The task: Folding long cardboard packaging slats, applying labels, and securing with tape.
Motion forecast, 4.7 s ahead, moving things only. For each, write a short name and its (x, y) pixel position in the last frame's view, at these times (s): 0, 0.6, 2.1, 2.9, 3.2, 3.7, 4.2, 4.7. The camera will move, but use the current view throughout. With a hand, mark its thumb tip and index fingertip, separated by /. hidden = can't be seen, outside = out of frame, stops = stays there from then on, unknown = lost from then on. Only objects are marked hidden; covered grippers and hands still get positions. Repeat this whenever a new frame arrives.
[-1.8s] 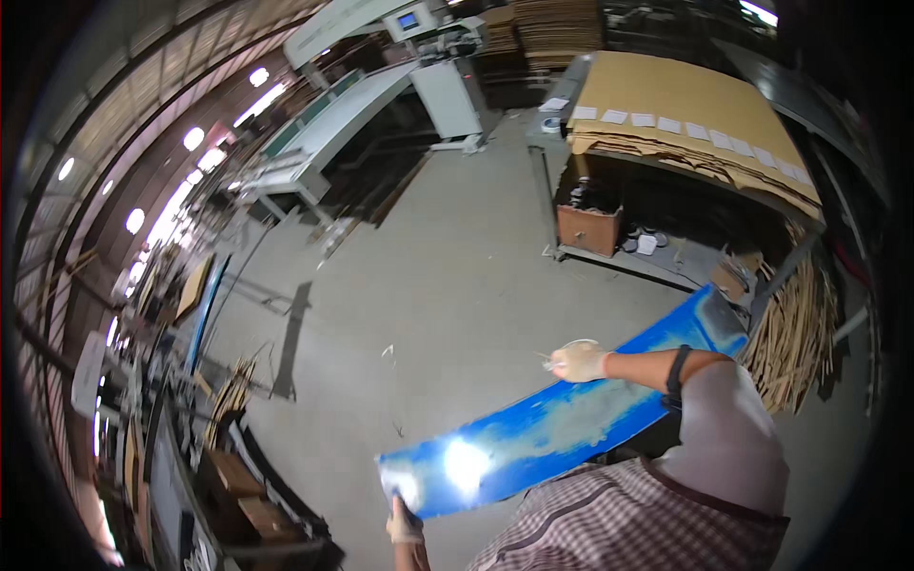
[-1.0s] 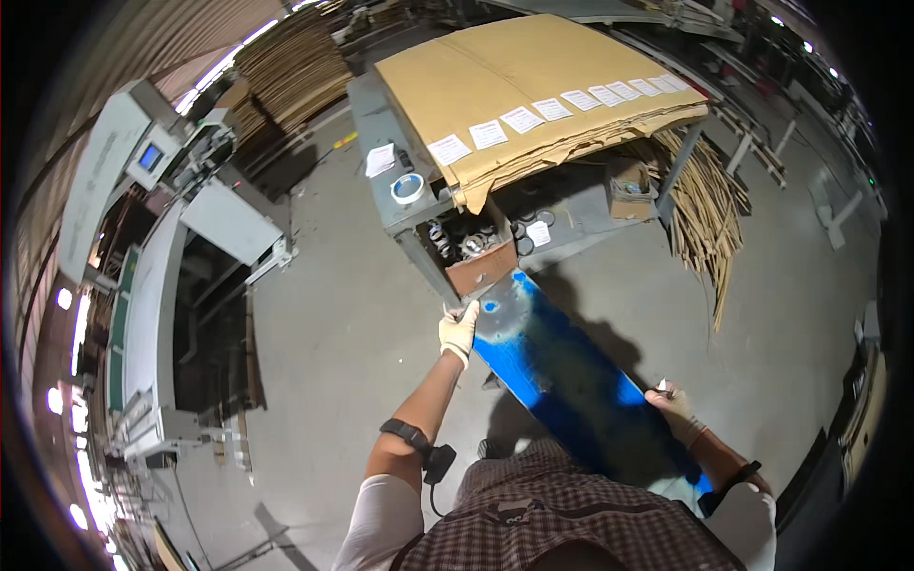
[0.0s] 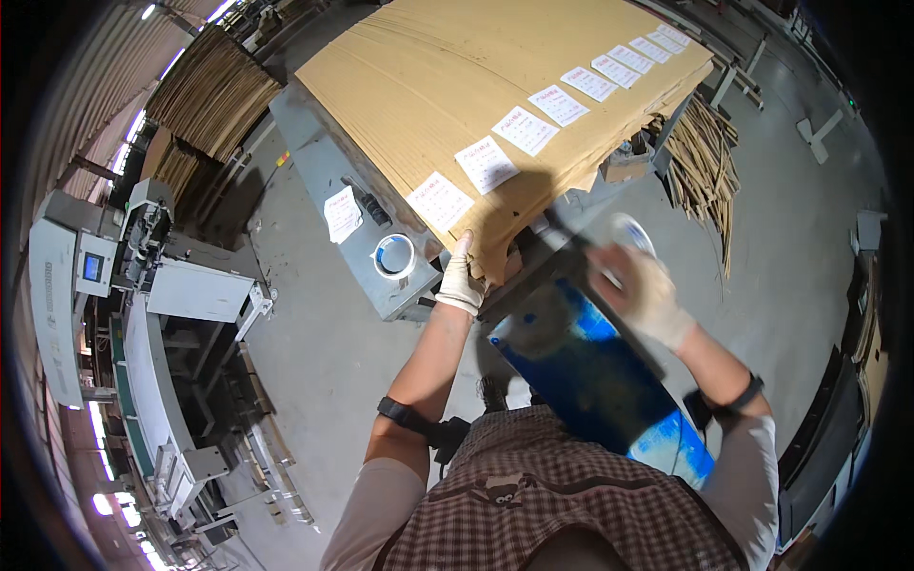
roll of white tape: (633, 240) (523, 160) (576, 244) (509, 274) (523, 262) (492, 341) (602, 246) (497, 279)
labelled bundle of long cardboard slats: (383, 154) (409, 175) (424, 187) (424, 187) (424, 187) (490, 248) (515, 263) (487, 242)
left hand: (469, 230)/(480, 227) (495, 263)/(503, 256) (488, 308)/(488, 317) (511, 284)/(519, 283) (553, 285)/(517, 248) (538, 351)/(523, 355) (504, 297)/(481, 285) (491, 323)/(482, 305)
right hand: (597, 273)/(599, 253) (515, 185)/(509, 178) (579, 243)/(569, 243) (510, 315)/(505, 255) (550, 249)/(557, 244) (621, 309)/(612, 304) (565, 262)/(574, 245) (493, 331)/(455, 306)

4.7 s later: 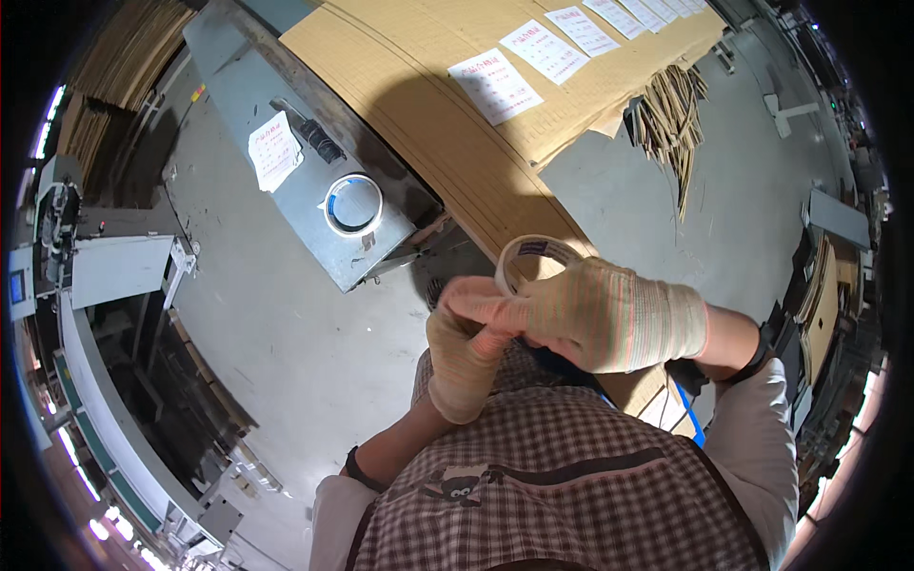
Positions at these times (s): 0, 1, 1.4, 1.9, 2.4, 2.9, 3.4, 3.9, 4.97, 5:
roll of white tape: (538, 267) (553, 194) (582, 189) (615, 198) (788, 167) (560, 211) (554, 183) (688, 285) hidden hidden
labelled bundle of long cardboard slats: (486, 193) (486, 193) (486, 193) (510, 217) (515, 223) (500, 219) (511, 223) (538, 221) (485, 187) (486, 187)
left hand: (525, 322)/(505, 295) (446, 268)/(427, 258) (479, 204)/(479, 184) (512, 217)/(523, 176) (451, 197)/(452, 150) (497, 232)/(457, 218) (481, 218)/(475, 207) (557, 236)/(593, 216) (507, 272)/(495, 247) (511, 268)/(501, 237)
right hand: (536, 339)/(481, 308) (563, 198)/(551, 190) (572, 202)/(578, 206) (592, 239)/(592, 238) (812, 202)/(798, 158) (548, 218)/(543, 201) (527, 205)/(536, 185) (718, 274)/(688, 273) (539, 221)/(533, 221) (538, 220)/(530, 223)

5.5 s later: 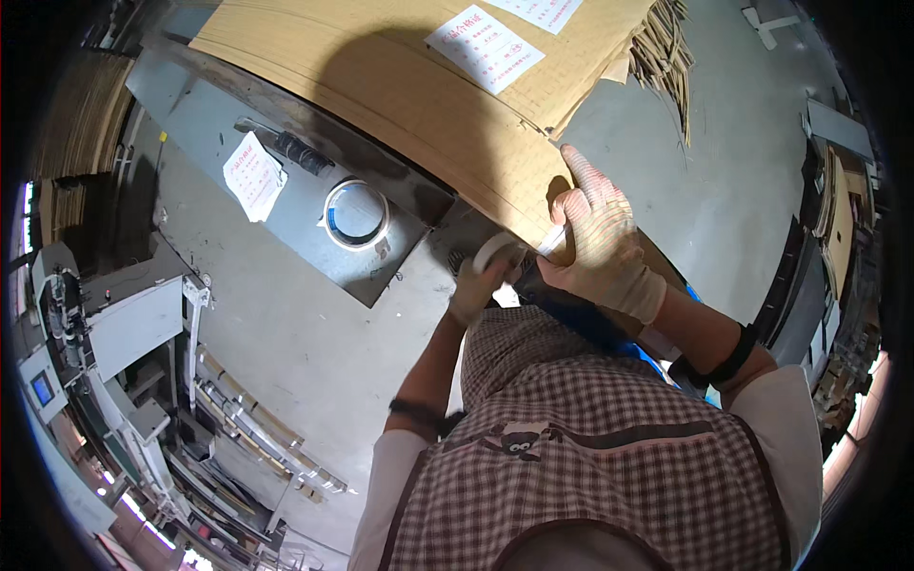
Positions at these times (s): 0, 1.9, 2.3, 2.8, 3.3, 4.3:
roll of white tape: (498, 257) (606, 167) (600, 251) (593, 237) (587, 225) (606, 173)
labelled bundle of long cardboard slats: (493, 178) (544, 210) (579, 227) (562, 219) (569, 234) (636, 294)
left hand: (504, 257)/(514, 252) (561, 235)/(497, 223) (547, 307)/(552, 304) (516, 251)/(536, 199) (588, 243)/(571, 222) (567, 237)/(492, 231)
right hand: (553, 245)/(566, 210) (611, 191)/(599, 183) (609, 300)/(574, 270) (562, 188)/(558, 168) (576, 266)/(539, 198) (608, 212)/(586, 206)

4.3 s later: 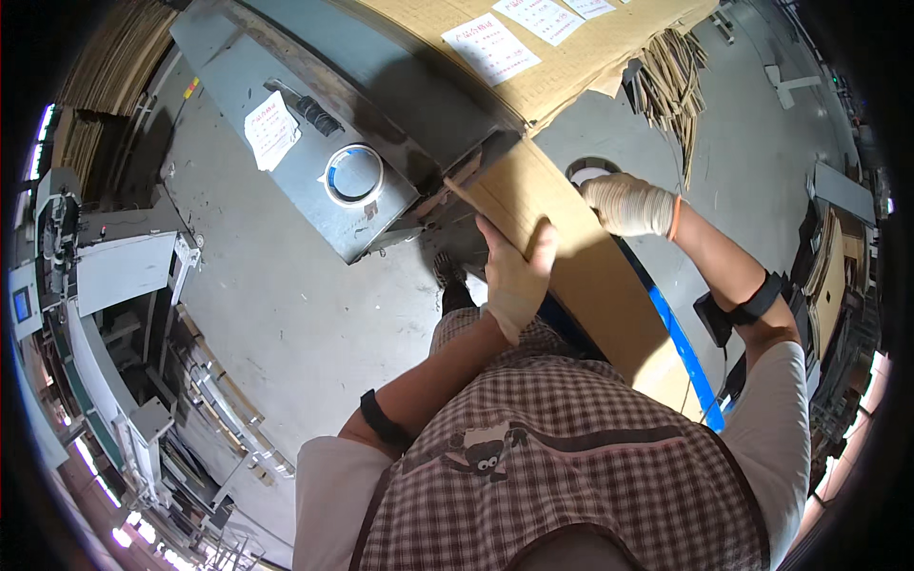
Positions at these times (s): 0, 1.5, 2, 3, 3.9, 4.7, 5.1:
roll of white tape: (593, 178) hidden (472, 263) (634, 193) hidden (499, 466) hidden
labelled bundle of long cardboard slats: (607, 293) (617, 286) (601, 291) (601, 291) (601, 475) (457, 426) (470, 438)
left hand: (544, 225)/(478, 216) (522, 246)/(538, 230) (476, 256)/(490, 247) (413, 173)/(424, 154) (626, 477)/(637, 456) (457, 464)/(440, 420) (470, 479)/(445, 438)
right hand: (590, 214)/(570, 207) (575, 176)/(569, 159) (518, 252)/(523, 212) (628, 189)/(625, 187) (724, 519)/(741, 482) (476, 484)/(480, 459) (489, 484)/(497, 449)

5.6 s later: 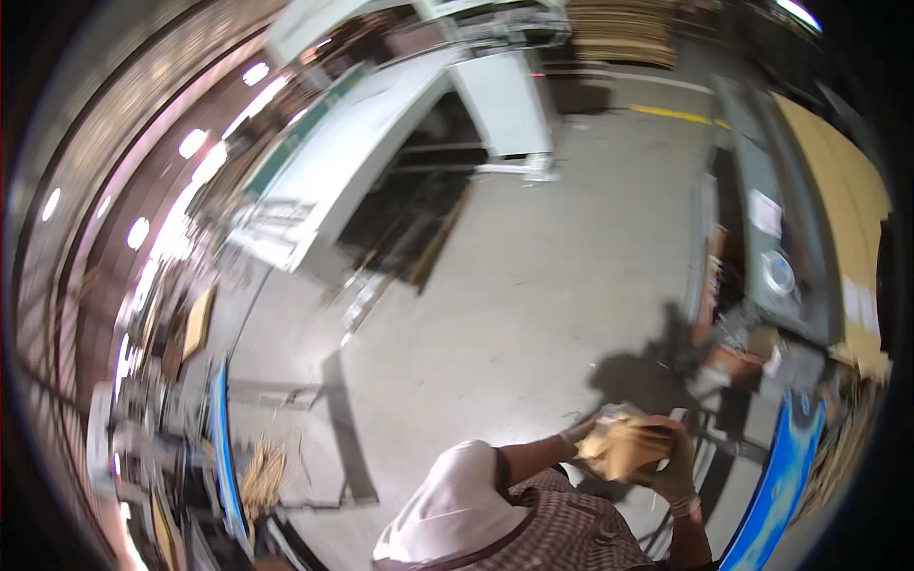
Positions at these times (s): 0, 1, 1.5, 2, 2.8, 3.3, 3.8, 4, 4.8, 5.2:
worn blue metal bench: (774, 492) (774, 492) (774, 492) (762, 498) (842, 457) stops
roll of white tape: hidden hidden hidden hidden hidden hidden (839, 386) (842, 382) (862, 358) (868, 360)
labelled bundle of long cardboard slats: (626, 447) (825, 242) (808, 208) stops
labelled bundle of long cardboard slats: (828, 228) (828, 228) (828, 228) (828, 228) (831, 227) (838, 232) (844, 249) (830, 240) (863, 278) (863, 278)
left hand: (620, 412)/(628, 400) (815, 249)/(802, 240) (798, 196)/(788, 203) (801, 354)/(800, 348) (824, 309)/(817, 327) (847, 322)/(844, 323) (827, 325)/(826, 323) (812, 317)/(807, 330) (834, 372)/(825, 362) (810, 368)/(806, 368)
right hand: (634, 462)/(642, 425) (817, 465)/(822, 434) (850, 315)/(842, 309) (782, 489)/(785, 496) (833, 323)/(824, 332) (834, 324)/(825, 326) (849, 367)/(838, 370) (840, 349)/(831, 362) (858, 389)/(855, 360) (873, 365)/(869, 351)

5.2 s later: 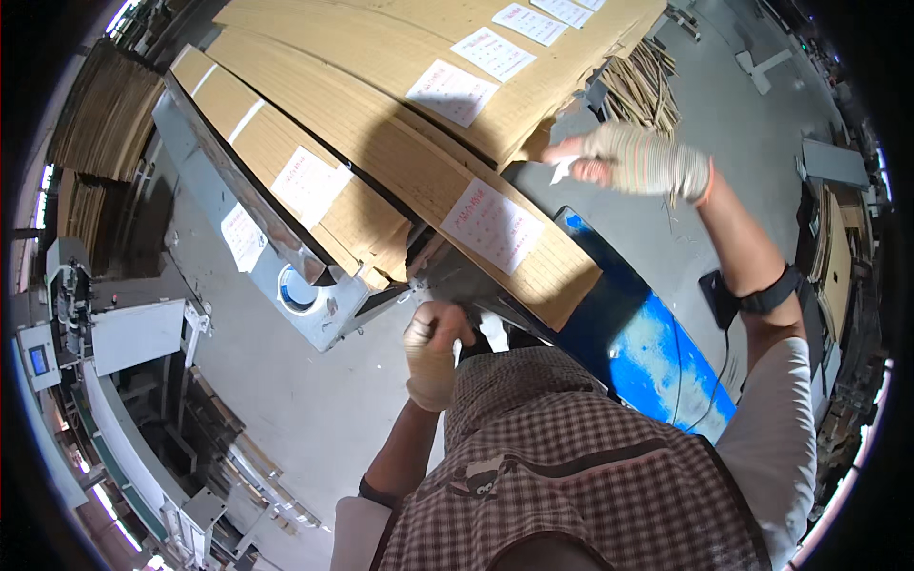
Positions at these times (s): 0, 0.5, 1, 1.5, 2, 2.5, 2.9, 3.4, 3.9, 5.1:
roll of white tape: (564, 167) (554, 193) (542, 214) (532, 232) (521, 178) (569, 212) (550, 174) (474, 279) hidden (529, 171)
labelled bundle of long cardboard slats: (400, 150) (400, 150) (390, 158) (398, 142) (405, 153) (485, 217) (484, 213) (463, 203) (471, 203) (478, 203)
left hand: (460, 306)/(456, 308) (469, 302)/(474, 310) (476, 275)/(495, 226) (535, 245)/(517, 231) (505, 238)/(471, 227) (479, 243)/(461, 239) (489, 240)/(443, 232) (458, 318)/(471, 318) (484, 268)/(487, 260) (494, 255)/(472, 249)
right hand: (581, 172)/(554, 142) (560, 212)/(542, 197) (518, 201)/(515, 189) (526, 243)/(496, 202) (537, 195)/(529, 195) (566, 230)/(565, 205) (551, 214)/(551, 187) (492, 324)/(457, 309) (525, 214)/(517, 213) (550, 201)/(545, 201)

